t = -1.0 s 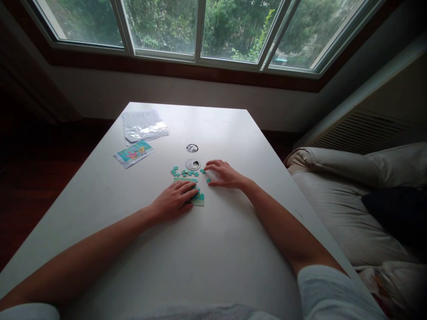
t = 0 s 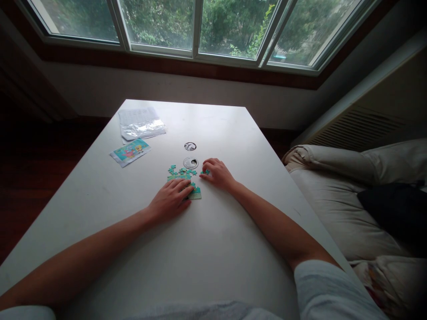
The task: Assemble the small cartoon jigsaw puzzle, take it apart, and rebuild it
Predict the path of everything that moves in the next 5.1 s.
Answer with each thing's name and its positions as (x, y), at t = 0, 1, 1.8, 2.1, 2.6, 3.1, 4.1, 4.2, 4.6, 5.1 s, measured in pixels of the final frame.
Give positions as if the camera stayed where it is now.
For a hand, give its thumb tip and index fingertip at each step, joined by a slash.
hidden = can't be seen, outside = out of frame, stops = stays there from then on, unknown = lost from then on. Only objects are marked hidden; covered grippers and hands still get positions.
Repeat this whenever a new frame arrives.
teal jigsaw piece: (207, 172) (203, 175) (199, 177) (198, 178) (195, 183) (196, 184) (199, 181) (199, 181) (198, 180) (197, 175)
right hand: (201, 175)/(203, 172) (209, 175)/(207, 173) (197, 175)/(192, 170) (199, 171)/(195, 173) (197, 182)/(196, 182) (198, 185)/(197, 185) (204, 170)/(203, 171) (205, 169)/(204, 169) (201, 183)/(197, 179) (196, 177)/(191, 171)

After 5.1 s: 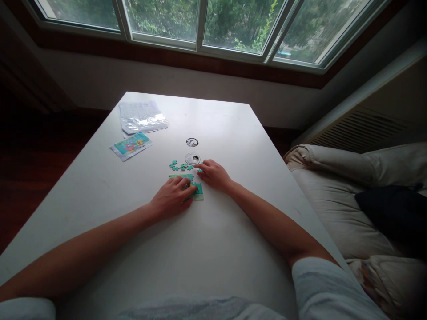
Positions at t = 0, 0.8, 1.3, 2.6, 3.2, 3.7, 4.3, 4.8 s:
partly assembled cartoon jigsaw puzzle: (186, 187) (185, 185) (185, 184) (182, 177) stops
teal jigsaw piece: (199, 172) (198, 175) (198, 174) (199, 170) (194, 164) stops
left hand: (190, 197)/(197, 189) (190, 196)/(196, 187) (189, 194)/(195, 186) (186, 187)/(193, 178) stops
right hand: (199, 173)/(194, 167) (200, 172)/(200, 172) (199, 176)/(198, 173) (202, 167)/(199, 165) (198, 164)/(194, 162) (203, 164)/(198, 162) (199, 166)/(194, 166) (196, 168)/(194, 166)

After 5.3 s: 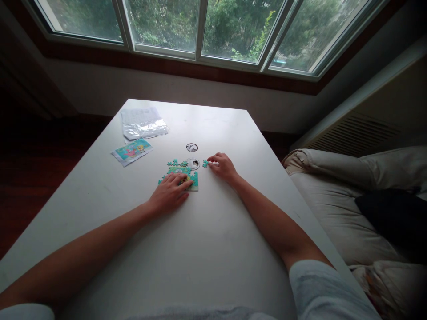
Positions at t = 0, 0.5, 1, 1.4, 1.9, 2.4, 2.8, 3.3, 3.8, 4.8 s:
teal jigsaw piece: hidden hidden hidden (184, 163) (184, 163) (184, 163) (184, 163) (180, 158) (176, 156) (176, 156)
right hand: (210, 163)/(208, 162) (205, 168)/(203, 164) (203, 169)/(201, 166) (208, 165)/(206, 164) (206, 167)/(205, 164) (204, 168)/(201, 166) (194, 169)/(191, 166) (180, 160)/(180, 158) (181, 155)/(178, 155) (179, 160)/(179, 159)

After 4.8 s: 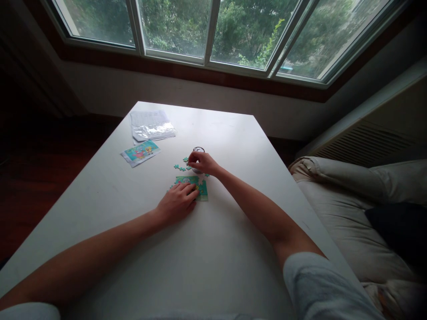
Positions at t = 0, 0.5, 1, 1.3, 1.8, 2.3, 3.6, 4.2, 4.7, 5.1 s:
teal jigsaw piece: (177, 166) (177, 166) (177, 166) (177, 166) (177, 166) (177, 166) (177, 166) (179, 168) (186, 163) (200, 162)
left hand: (194, 200)/(200, 193) (199, 201)/(202, 192) (200, 204)/(204, 193) (200, 203)/(204, 192) (201, 214)/(205, 197) (200, 220)/(207, 199) stops
right hand: (189, 165)/(189, 163) (206, 177)/(206, 177) (206, 179)/(206, 178) (206, 178)/(206, 179) (202, 173)/(200, 174) (186, 169)/(183, 168) (185, 169)/(182, 167) (182, 171)/(180, 169) (190, 165)/(186, 162) (203, 164)/(199, 162)

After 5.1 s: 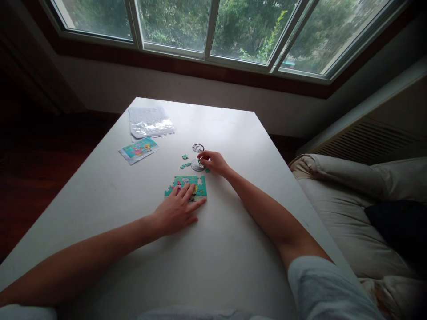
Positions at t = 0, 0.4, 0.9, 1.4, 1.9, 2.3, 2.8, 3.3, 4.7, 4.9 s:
teal jigsaw piece: (207, 170) (207, 170) (207, 170) (207, 170) (207, 170) (207, 170) (207, 170) (207, 170) (202, 179) (202, 181)
right hand: (202, 161)/(198, 159) (194, 160)/(191, 159) (183, 160)/(181, 158) (188, 159)/(184, 157) (187, 162)/(186, 160) (190, 160)/(187, 158) (208, 157)/(204, 156) (212, 168)/(212, 167) (204, 180)/(204, 179) (203, 182)/(203, 181)

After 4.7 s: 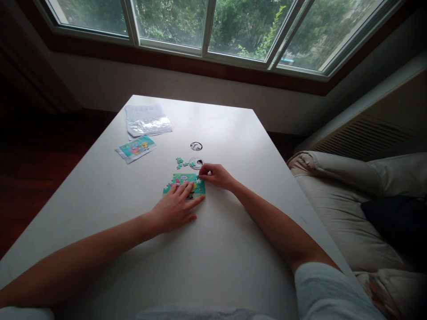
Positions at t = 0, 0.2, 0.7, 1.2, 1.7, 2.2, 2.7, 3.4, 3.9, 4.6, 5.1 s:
teal jigsaw piece: (192, 164) (192, 164) (192, 164) (192, 164) (192, 164) (192, 164) (192, 164) (192, 164) (197, 171) (200, 174) (200, 175)
right hand: (201, 177)/(201, 177) (200, 180)/(201, 179) (200, 180)/(200, 179) (200, 177)/(201, 178) (211, 162)/(212, 162) (211, 165)/(210, 165) (203, 166)/(202, 165) (192, 166)/(191, 164) (199, 173)/(197, 172) (201, 175)/(199, 174) (201, 175)/(199, 176)

